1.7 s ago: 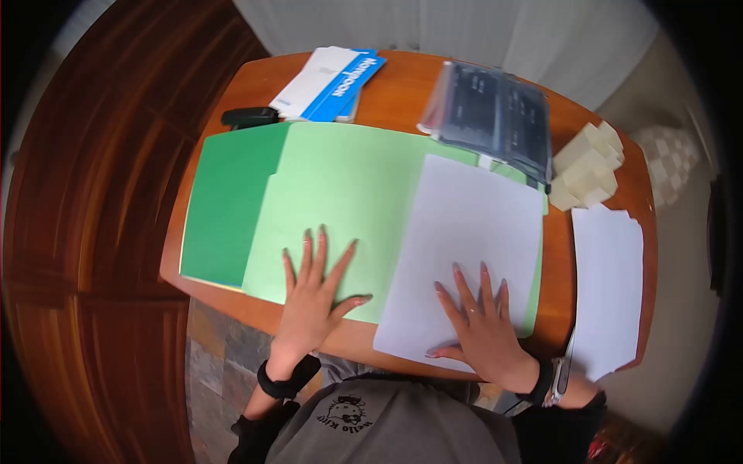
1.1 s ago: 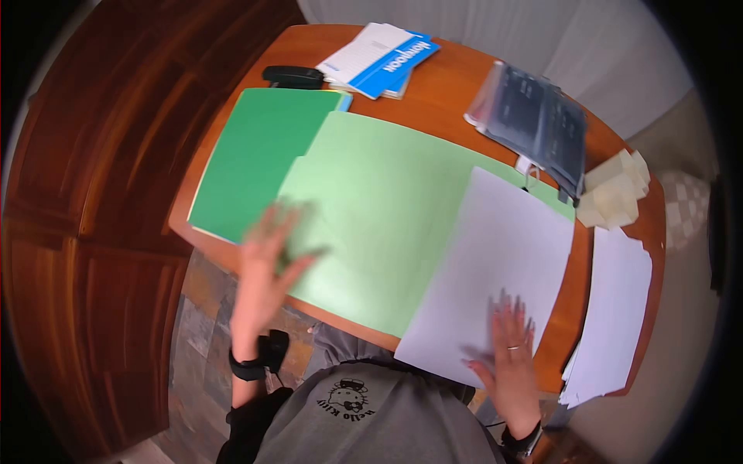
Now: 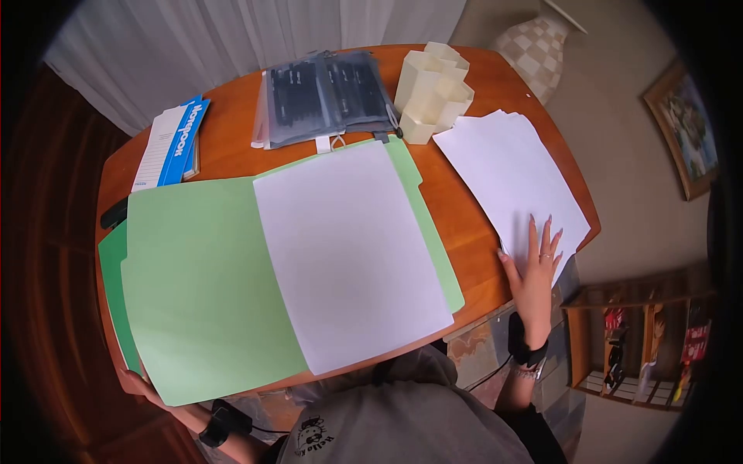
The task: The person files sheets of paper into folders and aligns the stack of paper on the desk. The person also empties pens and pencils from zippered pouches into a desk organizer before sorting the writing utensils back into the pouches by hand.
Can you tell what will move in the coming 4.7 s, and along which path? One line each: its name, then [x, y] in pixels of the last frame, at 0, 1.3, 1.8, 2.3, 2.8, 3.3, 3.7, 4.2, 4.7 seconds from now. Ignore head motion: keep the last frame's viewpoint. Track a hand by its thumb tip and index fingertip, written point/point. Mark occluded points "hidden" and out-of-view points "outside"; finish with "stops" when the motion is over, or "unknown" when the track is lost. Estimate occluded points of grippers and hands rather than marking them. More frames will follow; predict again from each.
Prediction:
green file folder: [261, 273] [274, 276] [279, 275] [268, 273] [262, 276] [275, 276] [275, 273] [279, 276] [261, 279]
white paper sheet: [513, 186] [353, 249] [354, 249] [356, 247] [356, 247] [356, 247] [356, 247] hidden hidden
white paper sheet: hidden [488, 202] [488, 202] [513, 191] [514, 197] [500, 206] [374, 241] [356, 248] [355, 246]
white paper sheet: hidden hidden hidden hidden hidden hidden [477, 202] [477, 202] [509, 195]
left hand: [128, 368]/[133, 335] [198, 380]/[191, 366] [206, 383]/[202, 369] [215, 376]/[217, 366] [210, 377]/[214, 368] [218, 381]/[219, 370] [222, 384]/[222, 373] [217, 382]/[216, 371] [208, 381]/[209, 371]
right hand: [506, 254]/[532, 221] [347, 366]/[324, 342] [335, 370]/[318, 331] [508, 267]/[535, 237] [512, 271]/[520, 242] [487, 288]/[477, 266] [353, 345]/[338, 334] [332, 371]/[315, 335] [500, 267]/[516, 242]

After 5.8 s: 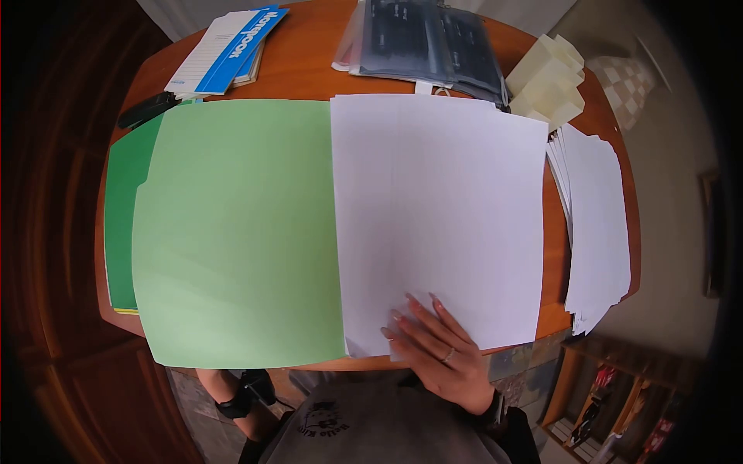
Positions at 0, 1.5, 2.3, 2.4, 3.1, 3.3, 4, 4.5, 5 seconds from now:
green file folder: [313, 226] [245, 269] hidden hidden hidden hidden hidden [447, 241] [407, 255]
white paper sheet: [464, 226] [430, 221] [428, 223] [427, 222] [427, 222] [427, 222] hidden hidden hidden
white paper sheet: [598, 226] [598, 226] [598, 226] [598, 226] [591, 226] [504, 230] [420, 233] hidden hidden
left hand: [210, 340]/[210, 317] [50, 223]/[105, 141] unknown
right hand: [408, 351]/[396, 332] [372, 344]/[376, 315] [361, 374]/[364, 321] [365, 377]/[368, 323] [566, 309]/[568, 280] [473, 339]/[451, 313] [449, 345]/[475, 270] [596, 315]/[553, 262] [474, 332]/[494, 284]

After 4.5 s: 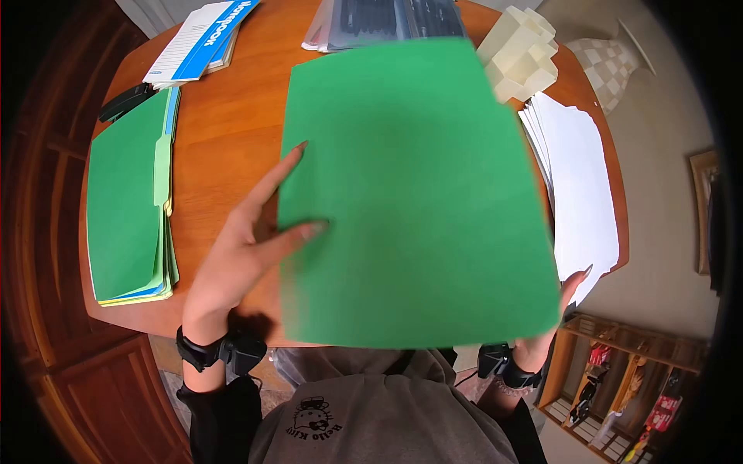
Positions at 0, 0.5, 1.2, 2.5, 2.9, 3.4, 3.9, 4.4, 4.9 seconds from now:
green file folder: [416, 197] [375, 216] outside [394, 210] [398, 213] [483, 196] hidden hidden hidden
green file folder with middle tab: [128, 197] [128, 197] [128, 197] [140, 198] [169, 197] [328, 209] [409, 213] [398, 205] [285, 205]
left hand: [316, 225]/[300, 156] [306, 304]/[317, 198] [229, 128]/[82, 30] [157, 296]/[146, 248] [187, 269]/[180, 242] [379, 333]/[407, 286] [440, 358]/[444, 265] [421, 331]/[424, 267] [184, 381]/[162, 334]
right hand: [585, 273]/[534, 223] [455, 299]/[471, 246] [618, 191]/[639, 132] [497, 276]/[508, 250] [505, 280]/[507, 258] [481, 308]/[465, 263] [511, 280]/[502, 252] [530, 272]/[527, 253] [567, 278]/[573, 239]

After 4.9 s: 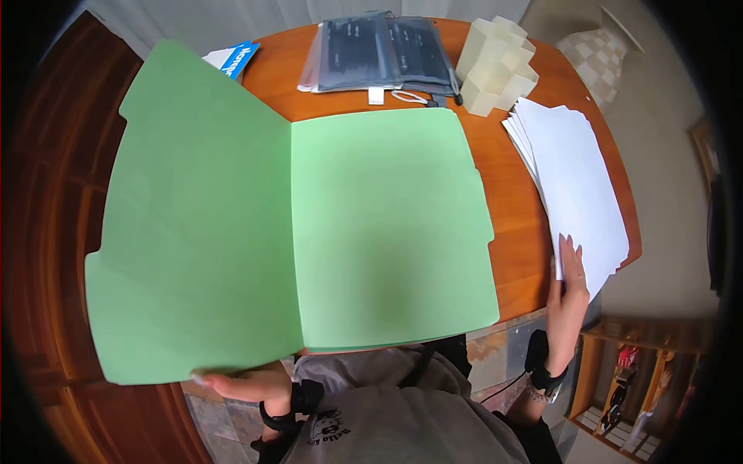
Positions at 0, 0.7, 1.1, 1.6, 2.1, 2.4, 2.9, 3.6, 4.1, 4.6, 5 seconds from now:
green file folder with middle tab: [294, 232] [284, 233] [278, 237] stops
white paper sheet: [577, 191] [400, 222] [374, 223] [380, 226] [380, 226] [380, 226] hidden hidden hidden hidden hidden
white paper sheet: hidden [560, 195] [560, 195] [572, 189] [570, 190] [521, 205] [389, 237] [380, 227] [382, 230] [382, 230] hidden
white paper sheet: hidden hidden hidden hidden hidden hidden [553, 196] [553, 196] [568, 187] [434, 219] [376, 222]
left hand: [199, 375]/[184, 339] [217, 343]/[210, 320] [231, 337]/[200, 319] [221, 344]/[200, 322] [219, 336]/[196, 327] [225, 337]/[200, 327] [230, 338]/[202, 325] [221, 340]/[202, 319] [206, 346]/[200, 317] [225, 337]/[200, 328] [228, 339]/[206, 320]
right hand: [566, 277]/[567, 237] [345, 329]/[320, 296] [323, 366]/[306, 309] [559, 263]/[583, 237] [568, 277]/[573, 259] [502, 292]/[512, 268] [366, 346]/[356, 294] [358, 329]/[354, 268] [557, 273]/[563, 243] [405, 321]/[375, 284] [332, 342]/[308, 309]

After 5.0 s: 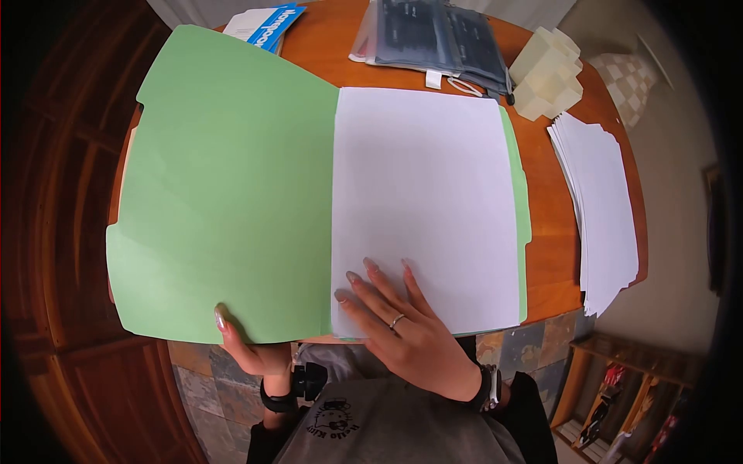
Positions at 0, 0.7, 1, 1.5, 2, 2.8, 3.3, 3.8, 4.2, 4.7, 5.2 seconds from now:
white paper sheet: [604, 209] [604, 208] [601, 213] [577, 210] [421, 207] [423, 213] [423, 213] [423, 213] [423, 213] hidden hidden
white paper sheet: hidden hidden hidden hidden [596, 211] [596, 211] [592, 216] [594, 209] [449, 197] [403, 204] [416, 204]
left hand: [248, 324]/[224, 300] [219, 330]/[212, 295] [216, 328]/[210, 293] [227, 332]/[223, 299] [242, 328]/[223, 303] [221, 330]/[208, 298] [226, 336]/[207, 310] [222, 327]/[224, 292] [221, 329]/[227, 294] [237, 327]/[223, 297] [236, 329]/[224, 297]
right hand: [372, 334]/[352, 296] [582, 286]/[597, 253] [576, 284]/[578, 264] [561, 285]/[555, 265] [352, 339]/[348, 288] [460, 304]/[500, 236] [535, 324]/[572, 264] [598, 304]/[598, 285] [412, 319]/[394, 289] [344, 366]/[335, 312] [341, 334]/[345, 293]

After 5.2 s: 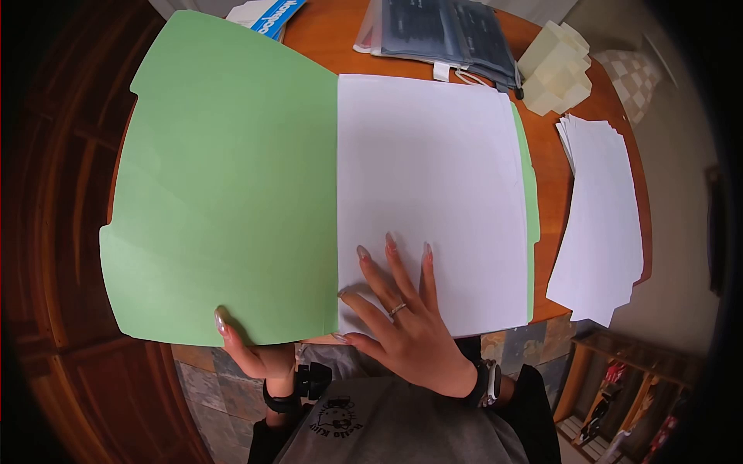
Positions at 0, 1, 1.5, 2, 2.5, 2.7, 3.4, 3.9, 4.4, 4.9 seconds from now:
green file folder with middle tab: [313, 203] [465, 212] [543, 204] stops
blue file folder: hidden [237, 190] [237, 190] [234, 175] [463, 222] [463, 219] [439, 212] [313, 213] [300, 209] [338, 201]
white paper sheet: [596, 218] [596, 218] [596, 218] [597, 217] [598, 219] [598, 218] [600, 217] [492, 181] [432, 210] [443, 211]
left hand: [239, 332]/[226, 300] [398, 349]/[390, 262] [368, 345]/[310, 260] [213, 290]/[212, 249] [492, 317]/[507, 289] [501, 352]/[520, 290] [381, 319]/[391, 281] [263, 352]/[284, 301] [269, 350]/[289, 296] [256, 354]/[285, 306]
right hand: [348, 336]/[352, 294] [534, 292]/[549, 252] [588, 297]/[606, 264] [548, 309]/[586, 260] [547, 303]/[585, 259] unknown

